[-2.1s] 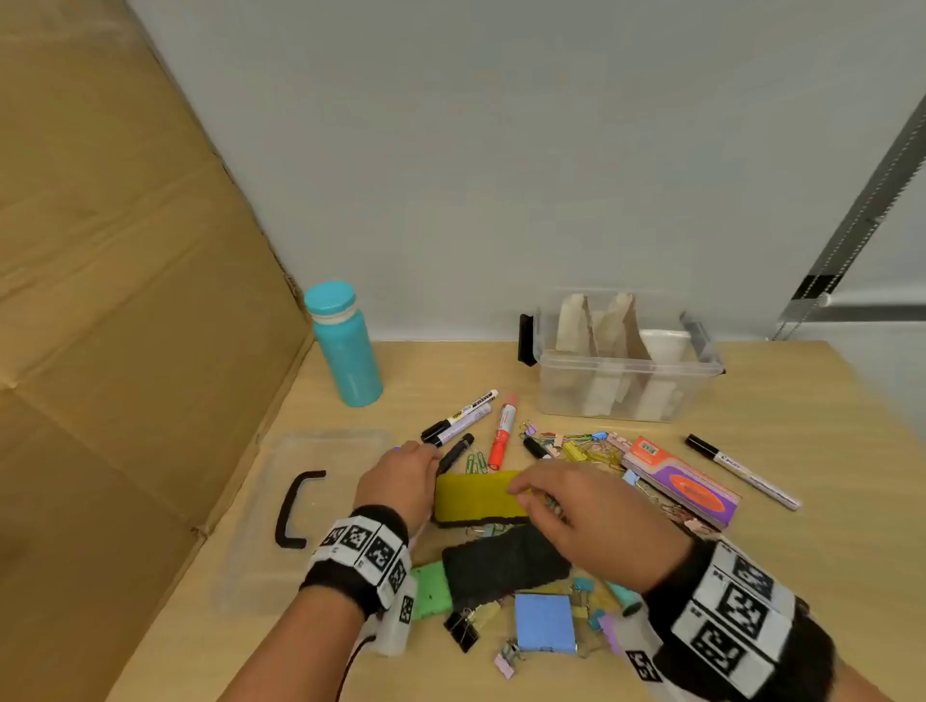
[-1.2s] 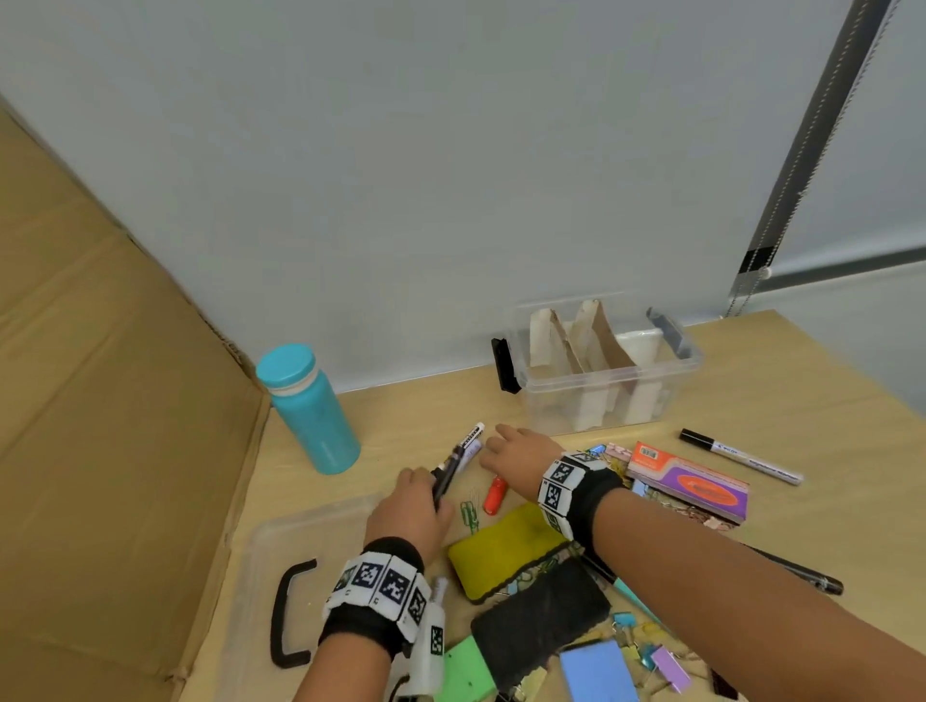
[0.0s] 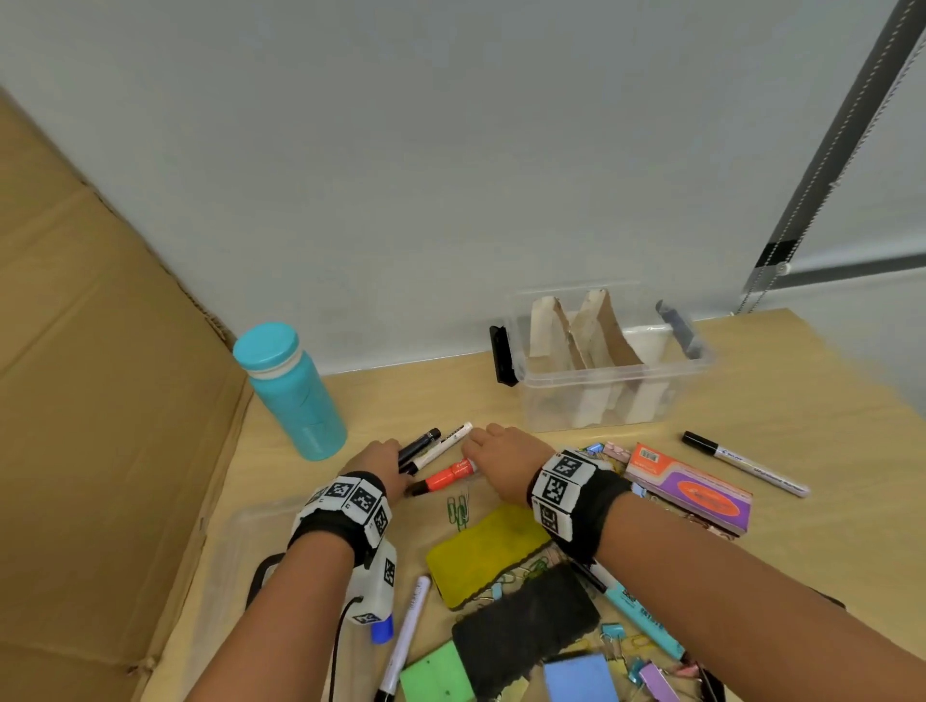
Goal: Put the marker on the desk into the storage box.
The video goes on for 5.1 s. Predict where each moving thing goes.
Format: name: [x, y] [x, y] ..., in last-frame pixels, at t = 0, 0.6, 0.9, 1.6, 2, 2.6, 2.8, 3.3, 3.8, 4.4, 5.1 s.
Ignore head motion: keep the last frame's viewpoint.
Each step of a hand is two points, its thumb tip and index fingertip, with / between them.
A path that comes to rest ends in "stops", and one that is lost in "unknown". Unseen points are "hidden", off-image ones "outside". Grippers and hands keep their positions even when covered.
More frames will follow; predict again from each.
red-capped marker: [456, 472] [599, 311] [592, 303] [580, 360] stops
slim white marker with black cap: [438, 449] [428, 440] [425, 441] [526, 430] [676, 352] hidden hidden hidden hidden hidden hidden
short black marker: [418, 446] [400, 441] [395, 447] [480, 438] [548, 413] [555, 446] [608, 454] [615, 349] hidden hidden hidden
lilac marker with black cap: [421, 488] [593, 317] hidden hidden hidden hidden hidden hidden hidden hidden hidden
white marker with black cap and grey print: [745, 463] [745, 463] [745, 463] [745, 463] [745, 463] [745, 463] [745, 463] [745, 463] [745, 463] [745, 463] [781, 380]
left hand: [411, 474]/[399, 460] [398, 467]/[388, 459] [395, 470]/[384, 459] [486, 463]/[475, 439] [554, 432]/[552, 418] [554, 469]/[569, 456] [595, 470]/[619, 441] [605, 338]/[605, 334] [630, 339]/[631, 334] [577, 517]/[593, 491] [580, 529]/[592, 498]
right hand: [492, 465]/[467, 447] [602, 318]/[599, 301] [595, 318]/[609, 301] [560, 396]/[548, 362] [677, 332]/[668, 321] [614, 354]/[598, 348] [685, 348]/[679, 322] [693, 384]/[691, 339] [695, 394]/[694, 341] [756, 448]/[744, 416] [780, 380]/[772, 371]

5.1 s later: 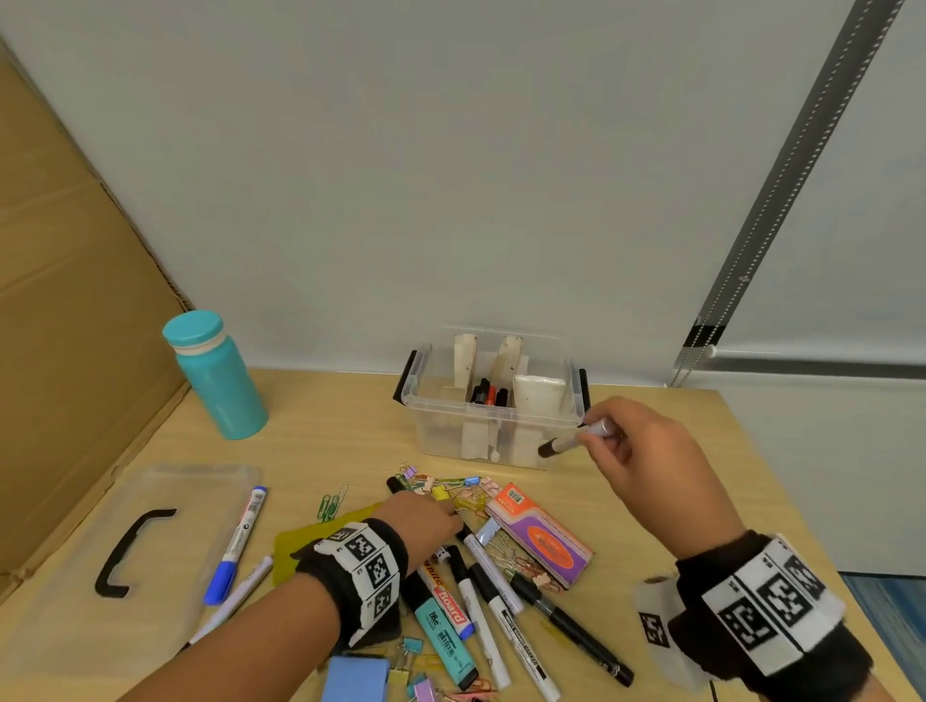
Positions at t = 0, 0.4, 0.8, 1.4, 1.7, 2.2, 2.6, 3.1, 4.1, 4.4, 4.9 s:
white marker with black cap and grey print: [579, 437] [501, 376] hidden hidden hidden hidden hidden hidden hidden hidden hidden
black-capped marker with yellow label: [412, 505] [405, 492] [403, 458] [498, 390] hidden hidden hidden hidden hidden hidden hidden
lilac marker with black cap: [489, 569] [489, 569] [489, 569] [489, 569] [489, 569] [489, 569] [489, 569] [505, 582] [480, 445] [490, 386] [506, 408]
white marker with black cap and black lettering: [515, 633] [515, 633] [515, 633] [515, 633] [515, 633] [515, 633] [515, 633] [515, 633] [559, 369] [552, 364] [548, 361]
long black marker: [572, 630] [572, 630] [572, 630] [572, 630] [572, 630] [572, 630] [572, 630] [545, 590] [577, 380] [567, 370] [563, 370]
left hand: [419, 546]/[445, 523] [415, 531]/[451, 494] [387, 532]/[415, 489] [472, 393]/[496, 376] [480, 382]/[493, 378] [426, 479]/[442, 477] [468, 579]/[491, 553] [476, 561]/[500, 547] [470, 459]/[484, 446] [483, 380]/[499, 377] [461, 358]/[482, 337]
right hand: [578, 437]/[576, 428] [497, 374]/[492, 361] [533, 397]/[537, 378] [538, 419]/[565, 387] [542, 421]/[565, 387] [537, 434]/[562, 393] [544, 591]/[548, 586] [537, 621]/[543, 588] [559, 403]/[571, 400] [551, 395]/[566, 397] [555, 391]/[565, 398]

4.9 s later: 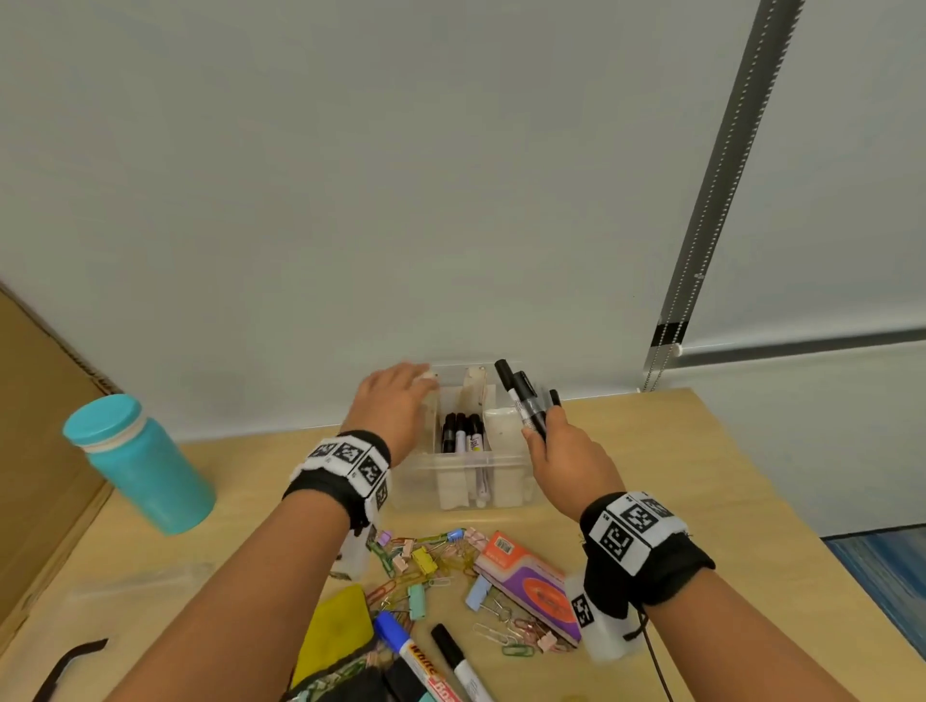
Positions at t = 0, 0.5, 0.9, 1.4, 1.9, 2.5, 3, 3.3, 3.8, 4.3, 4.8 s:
white marker with black cap and black lettering: [515, 398] [458, 419] hidden hidden hidden hidden hidden hidden hidden hidden hidden
long black marker: [532, 405] [470, 409] [461, 385] [441, 422] hidden hidden hidden hidden hidden hidden hidden
white marker with black cap: [463, 666] [463, 666] [463, 666] [463, 666] [463, 666] [463, 666] [491, 670] [492, 659] [497, 493] [451, 429] hidden
teal highlighter with black cap: outside outside outside outside outside outside outside outside [402, 526] [386, 514] [404, 523]
blue-capped whiteboard marker with red label: [418, 660] [418, 660] [418, 660] [418, 660] [418, 660] [418, 660] [461, 688] outside [370, 559] [354, 551] [369, 560]
left hand: [422, 403]/[441, 375] [390, 433]/[380, 394] [389, 434]/[377, 395] [389, 435]/[378, 397] [387, 436]/[380, 402] outside/[448, 666] outside/[452, 665] outside/[449, 676] [379, 579]/[391, 550] [361, 564]/[372, 533] [373, 568]/[385, 539]
right hand: [528, 426]/[540, 431] [469, 418]/[481, 433] [471, 394]/[476, 405] [457, 426]/[451, 416] [522, 468]/[546, 419] [485, 683]/[501, 656] outside/[518, 700] [494, 700]/[516, 689] [526, 519]/[511, 492] [468, 427]/[459, 427] [425, 521]/[413, 478]

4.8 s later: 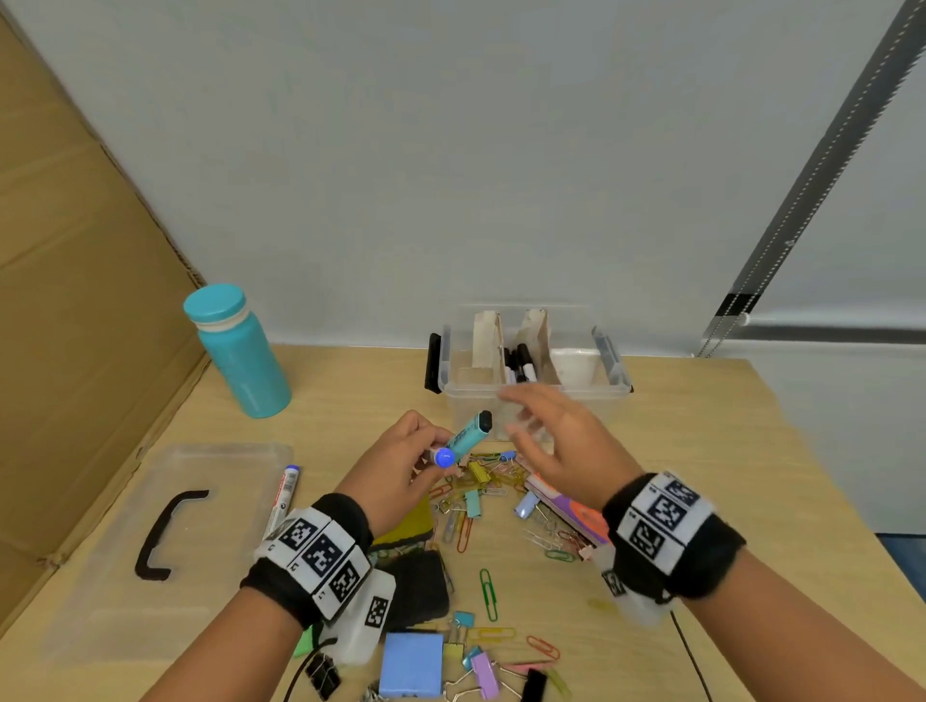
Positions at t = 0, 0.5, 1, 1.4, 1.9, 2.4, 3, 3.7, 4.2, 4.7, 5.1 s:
teal highlighter with black cap: [469, 434] [565, 346] [511, 368] stops
blue-capped whiteboard marker with red label: [441, 457] [439, 437] [425, 461] [481, 455] [521, 374] [506, 363] stops
white marker with blue cap: [281, 504] [281, 504] [281, 504] [281, 504] [281, 504] [281, 504] [281, 504] [279, 521] [331, 443] [377, 453] [403, 458]
lilac marker with black cap: [265, 599] [265, 599] [265, 599] [265, 599] [265, 599] [265, 599] [265, 599] [274, 585] [476, 356] [512, 354] [529, 365]
left hand: [449, 462]/[460, 440] [455, 438]/[471, 416] [438, 459]/[461, 446] [483, 479]/[519, 451] [505, 366]/[531, 355] [503, 390]/[522, 361] [264, 518]/[267, 505] [280, 519]/[276, 521] [337, 462]/[341, 436] [381, 465]/[389, 449] [393, 468]/[411, 454]
right hand: [506, 426]/[494, 390] [573, 336]/[564, 330] [517, 353]/[512, 361] [590, 377]/[609, 342] [593, 380]/[609, 355] [589, 379]/[607, 357] [421, 521]/[400, 503] [300, 554]/[288, 539] [507, 374]/[488, 351] [532, 353]/[528, 356] [593, 372]/[603, 346]

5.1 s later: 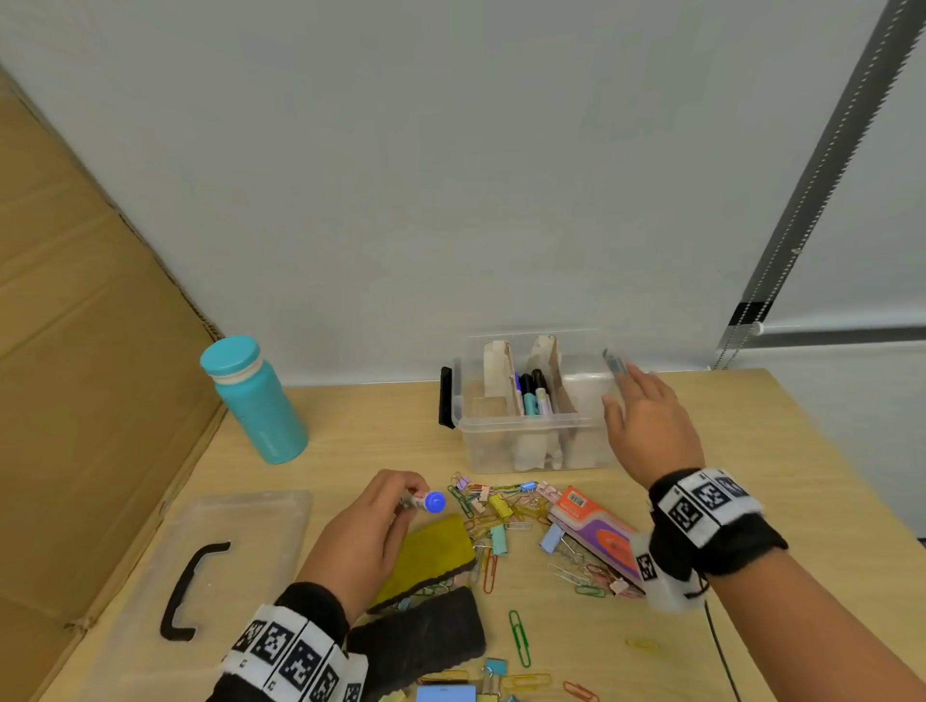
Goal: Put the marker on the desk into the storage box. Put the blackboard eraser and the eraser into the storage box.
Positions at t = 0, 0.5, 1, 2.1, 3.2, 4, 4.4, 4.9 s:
white marker with blue cap: [421, 502] [551, 388] stops
yellow blackboard eraser with black felt: [427, 560] [427, 560] [427, 560] [443, 548] [419, 465] [476, 490] [493, 498] [503, 497]
orange and purple eraser: [599, 536] [599, 536] [599, 536] [588, 523] [570, 526] [523, 552] [544, 553] [549, 563]
left hand: [412, 512]/[429, 496] [530, 378]/[550, 369] [560, 386]/[565, 362] [432, 577]/[436, 520] [417, 451]/[434, 431] [471, 473]/[497, 469] [484, 478]/[509, 477] [495, 478]/[518, 478]
right hand: [607, 397]/[615, 369] [611, 412]/[625, 377] [619, 413]/[622, 383] [599, 550]/[598, 488] [542, 507]/[545, 478] [502, 589]/[496, 494] [523, 593]/[519, 509] [537, 606]/[529, 515]

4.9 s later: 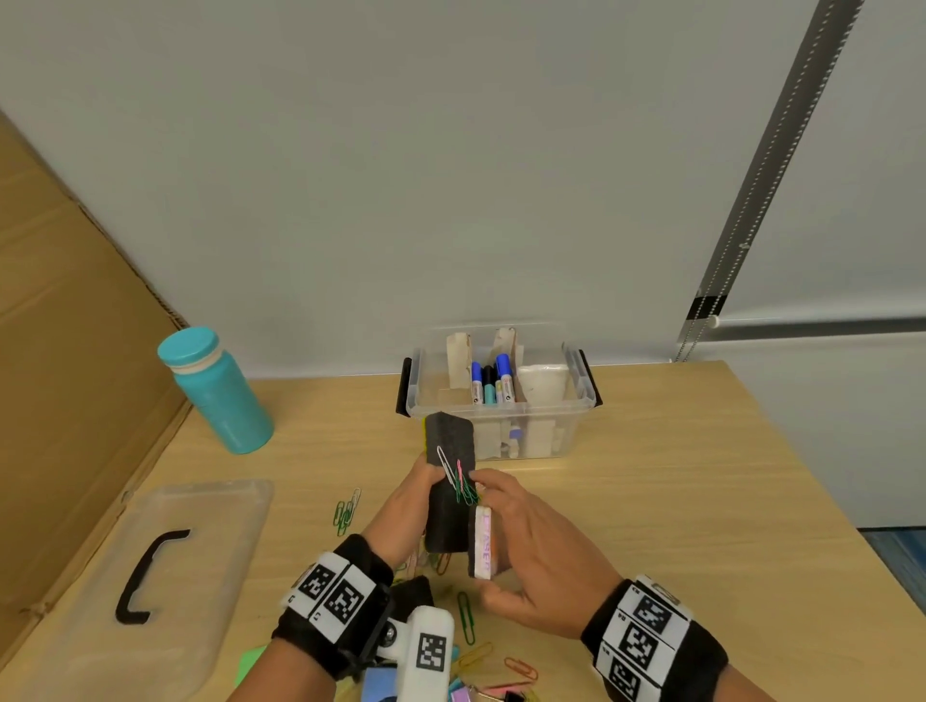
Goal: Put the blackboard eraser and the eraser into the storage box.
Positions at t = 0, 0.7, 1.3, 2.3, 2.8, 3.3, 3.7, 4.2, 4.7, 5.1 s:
yellow blackboard eraser with black felt: [450, 482] [466, 468] [444, 470] [417, 489] [404, 517] [268, 526] [253, 517] [311, 515] [359, 524] [336, 531]
orange and purple eraser: [483, 541] [504, 537] [490, 546] [501, 495] [444, 526] [297, 539] [282, 527] [339, 532] [385, 543] [363, 549]
blue blackboard eraser with black felt: [411, 595] [411, 595] [411, 595] [411, 595] [411, 595] [411, 595] [382, 621] [493, 496] [596, 356] [500, 347]
left hand: [442, 463]/[463, 462] [459, 449]/[482, 445] [435, 450]/[460, 452] [415, 471]/[441, 483] [420, 493]/[445, 494] [309, 500]/[328, 485] [299, 508]/[304, 481] [364, 508]/[354, 483] [405, 513]/[386, 486] [384, 520]/[364, 494]
right hand: [472, 582]/[469, 497] [497, 577]/[489, 499] [491, 577]/[477, 504] [484, 515]/[483, 447] [449, 467]/[432, 455] [389, 578]/[377, 515] [402, 642]/[394, 573] [512, 511]/[497, 509] [646, 354]/[650, 333] [531, 354]/[527, 338]

